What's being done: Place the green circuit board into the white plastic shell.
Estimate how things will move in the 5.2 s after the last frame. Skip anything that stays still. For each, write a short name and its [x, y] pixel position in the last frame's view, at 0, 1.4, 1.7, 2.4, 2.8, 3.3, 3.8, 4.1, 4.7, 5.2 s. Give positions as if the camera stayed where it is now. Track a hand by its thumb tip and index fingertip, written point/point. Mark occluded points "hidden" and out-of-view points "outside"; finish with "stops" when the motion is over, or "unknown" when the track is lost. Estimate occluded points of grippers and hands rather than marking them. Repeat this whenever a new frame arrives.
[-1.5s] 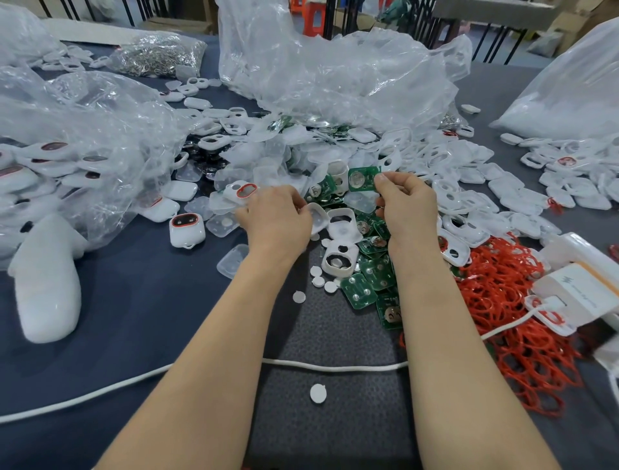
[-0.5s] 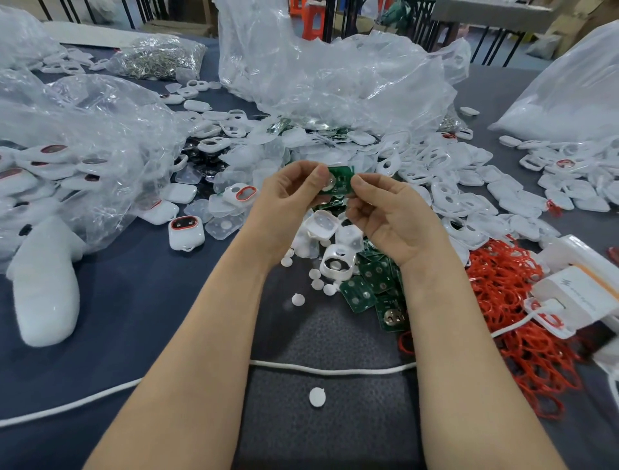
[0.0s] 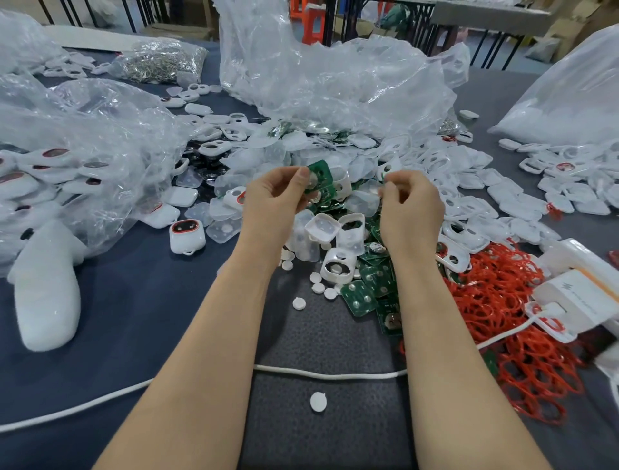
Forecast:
green circuit board: [318, 177] [355, 181] [350, 184] [352, 183] [339, 186] [324, 203] [324, 205] [325, 205] [325, 205] [329, 201]
white plastic shell: [322, 229] [311, 195] [315, 201] [317, 204] [320, 205] [324, 210] [324, 210] [325, 210] [325, 209] [329, 204]
left hand: [304, 170]/[313, 173] [316, 189]/[317, 180] [320, 197]/[322, 189] [318, 196]/[321, 191] [305, 183]/[321, 193] [300, 178]/[329, 197] [301, 178]/[330, 197] [303, 177]/[330, 197] [302, 178]/[331, 196] [329, 199]/[335, 194]
right hand: [388, 182]/[383, 174] [359, 175]/[363, 168] [355, 175]/[357, 166] [357, 175]/[358, 164] [348, 176]/[349, 171] [329, 191]/[327, 186] [329, 194]/[325, 187] [330, 192]/[327, 184] [331, 190]/[327, 183] [333, 191]/[335, 186]

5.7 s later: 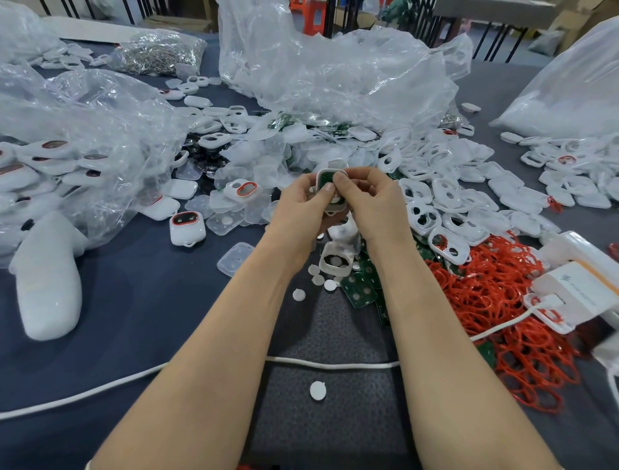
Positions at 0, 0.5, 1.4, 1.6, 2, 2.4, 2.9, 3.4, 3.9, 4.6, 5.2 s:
green circuit board: [331, 187] [322, 189] [318, 187] [318, 187] [317, 186] [322, 191] [329, 188] [327, 195] [326, 197] [328, 193] [326, 187]
white plastic shell: [331, 190] [322, 191] [317, 191] [317, 191] [316, 190] [319, 196] [323, 197] [327, 198] [327, 199] [328, 196] [326, 190]
left hand: [329, 188]/[337, 181] [304, 175]/[329, 181] [314, 190]/[326, 180] [309, 184]/[323, 179] [313, 188]/[323, 181] [311, 175]/[330, 181] [304, 173]/[328, 185] [308, 175]/[334, 189] [313, 177]/[334, 189] [331, 196]/[335, 183] [327, 189]/[329, 178]
right hand: [337, 172]/[338, 172] [325, 186]/[330, 160] [322, 191]/[327, 173] [320, 192]/[326, 173] [318, 191]/[325, 172] [321, 198]/[334, 174] [342, 178]/[339, 171] [343, 181]/[335, 178] [342, 183]/[333, 180] [343, 176]/[340, 176] [337, 180]/[333, 176]

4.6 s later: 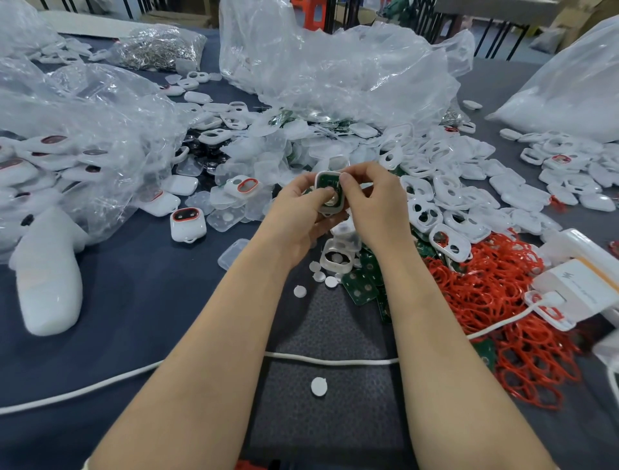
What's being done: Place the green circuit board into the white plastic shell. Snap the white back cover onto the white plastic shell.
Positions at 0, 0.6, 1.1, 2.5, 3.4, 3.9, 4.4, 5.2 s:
green circuit board: [329, 190] [327, 184] [329, 181] [329, 179] [329, 179] [331, 179] [331, 180] [407, 116]
white plastic shell: [329, 193] [327, 187] [330, 183] [329, 181] [329, 181] [332, 181] [331, 182] [406, 118]
left hand: [332, 193]/[337, 180] [328, 186]/[330, 175] [330, 186]/[337, 173] [331, 185]/[338, 169] [332, 187]/[334, 170] [334, 189]/[339, 171] [332, 188]/[339, 169] [411, 126]/[412, 111]
right hand: [344, 173]/[341, 172] [339, 177]/[334, 172] [339, 173]/[339, 175] [340, 169]/[335, 171] [341, 169]/[338, 167] [342, 172]/[341, 170] [342, 171]/[340, 173] [472, 137]/[484, 132]

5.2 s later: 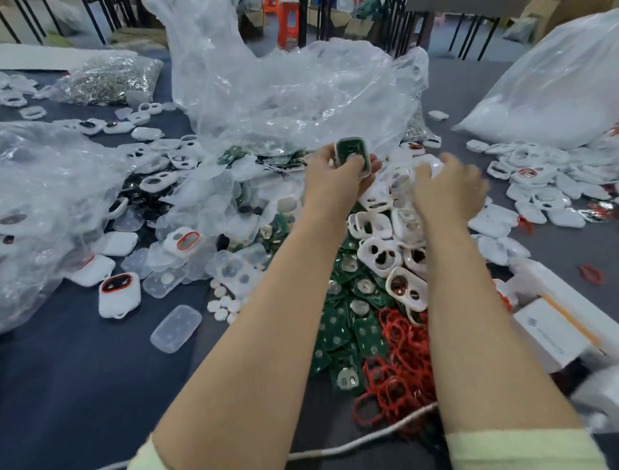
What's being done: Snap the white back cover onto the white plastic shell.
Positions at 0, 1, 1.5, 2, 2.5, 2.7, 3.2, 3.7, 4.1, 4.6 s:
green circuit board: [352, 155] [292, 127] [195, 192] [243, 222] stops
white plastic shell: [352, 157] [293, 130] [196, 194] [243, 224] stops
white back cover: hidden hidden [257, 176] [325, 188] [279, 195] [284, 198] [289, 197] [293, 211] [290, 212] [295, 215]
left hand: [358, 164]/[356, 150] [300, 134]/[297, 119] [202, 191]/[203, 179] [249, 223]/[248, 211] [252, 219]/[251, 207] [254, 221]/[255, 206] [255, 223]/[254, 205] [237, 214]/[249, 206] [239, 215]/[248, 208] [228, 206]/[249, 209]
right hand: [429, 164]/[443, 156] [333, 121]/[329, 103] [278, 184]/[259, 140] [324, 187]/[319, 176] [289, 204]/[281, 183] [290, 207]/[296, 188] [294, 204]/[297, 181] [311, 209]/[294, 194] [301, 210]/[285, 199] [287, 215]/[281, 199]

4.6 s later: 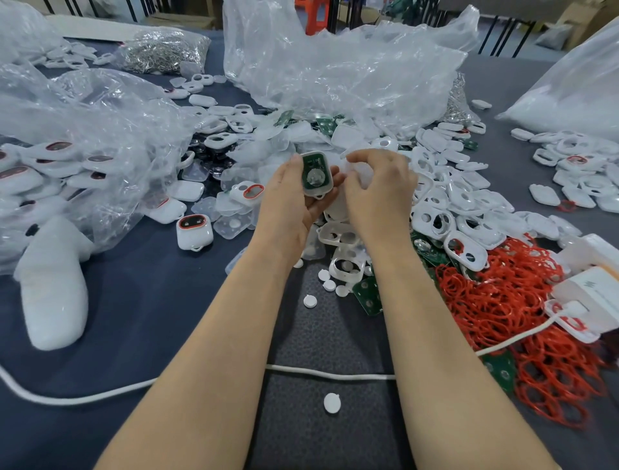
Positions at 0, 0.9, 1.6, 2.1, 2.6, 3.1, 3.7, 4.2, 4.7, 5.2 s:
white plastic shell: [315, 173] [312, 173] [307, 170] [304, 173] [310, 172] [312, 172] [314, 176] [324, 183] [308, 168] [311, 171]
white back cover: [359, 172] [341, 178] [340, 179] [364, 195] [322, 163] [314, 169] [316, 173] [325, 181] [309, 165] [311, 169]
left hand: [300, 157]/[319, 162] [288, 150]/[323, 162] [305, 167]/[313, 159] [299, 163]/[309, 158] [302, 165]/[316, 161] [298, 165]/[314, 161] [302, 157]/[315, 152] [314, 166]/[331, 163] [307, 157]/[310, 148] [308, 160]/[313, 148]
right hand: [353, 171]/[346, 158] [313, 179]/[322, 167] [313, 173]/[322, 171] [356, 190]/[366, 180] [327, 168]/[330, 160] [323, 167]/[332, 172] [323, 161]/[324, 156] [334, 163]/[333, 168] [352, 142]/[346, 159] [322, 154]/[326, 198]

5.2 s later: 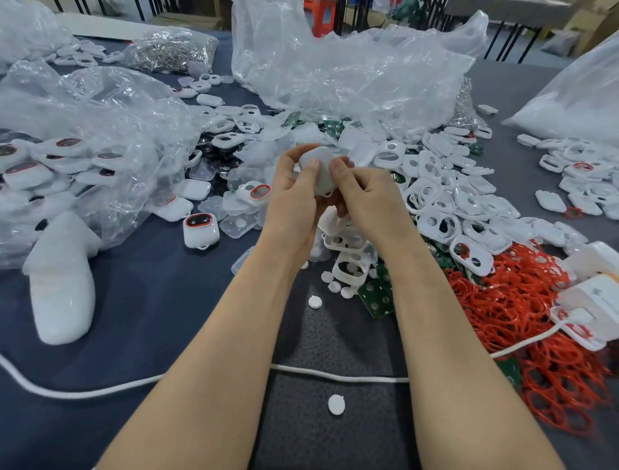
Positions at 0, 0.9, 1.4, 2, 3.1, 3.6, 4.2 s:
white plastic shell: [318, 172] [353, 171] [343, 167] [353, 173] [343, 163] [324, 166] [325, 165]
white back cover: [318, 170] [353, 169] [343, 164] [352, 170] hidden hidden hidden
left hand: [315, 161]/[321, 149] [338, 170]/[346, 171] [327, 167]/[333, 172] [348, 179]/[347, 180] [315, 159]/[320, 145] [316, 163]/[312, 157] [315, 163]/[315, 162]
right hand: [330, 155]/[333, 200] [370, 146]/[363, 165] [349, 159]/[343, 174] [365, 152]/[351, 157] [348, 166]/[352, 149] [331, 173]/[331, 161] [333, 174]/[328, 157]

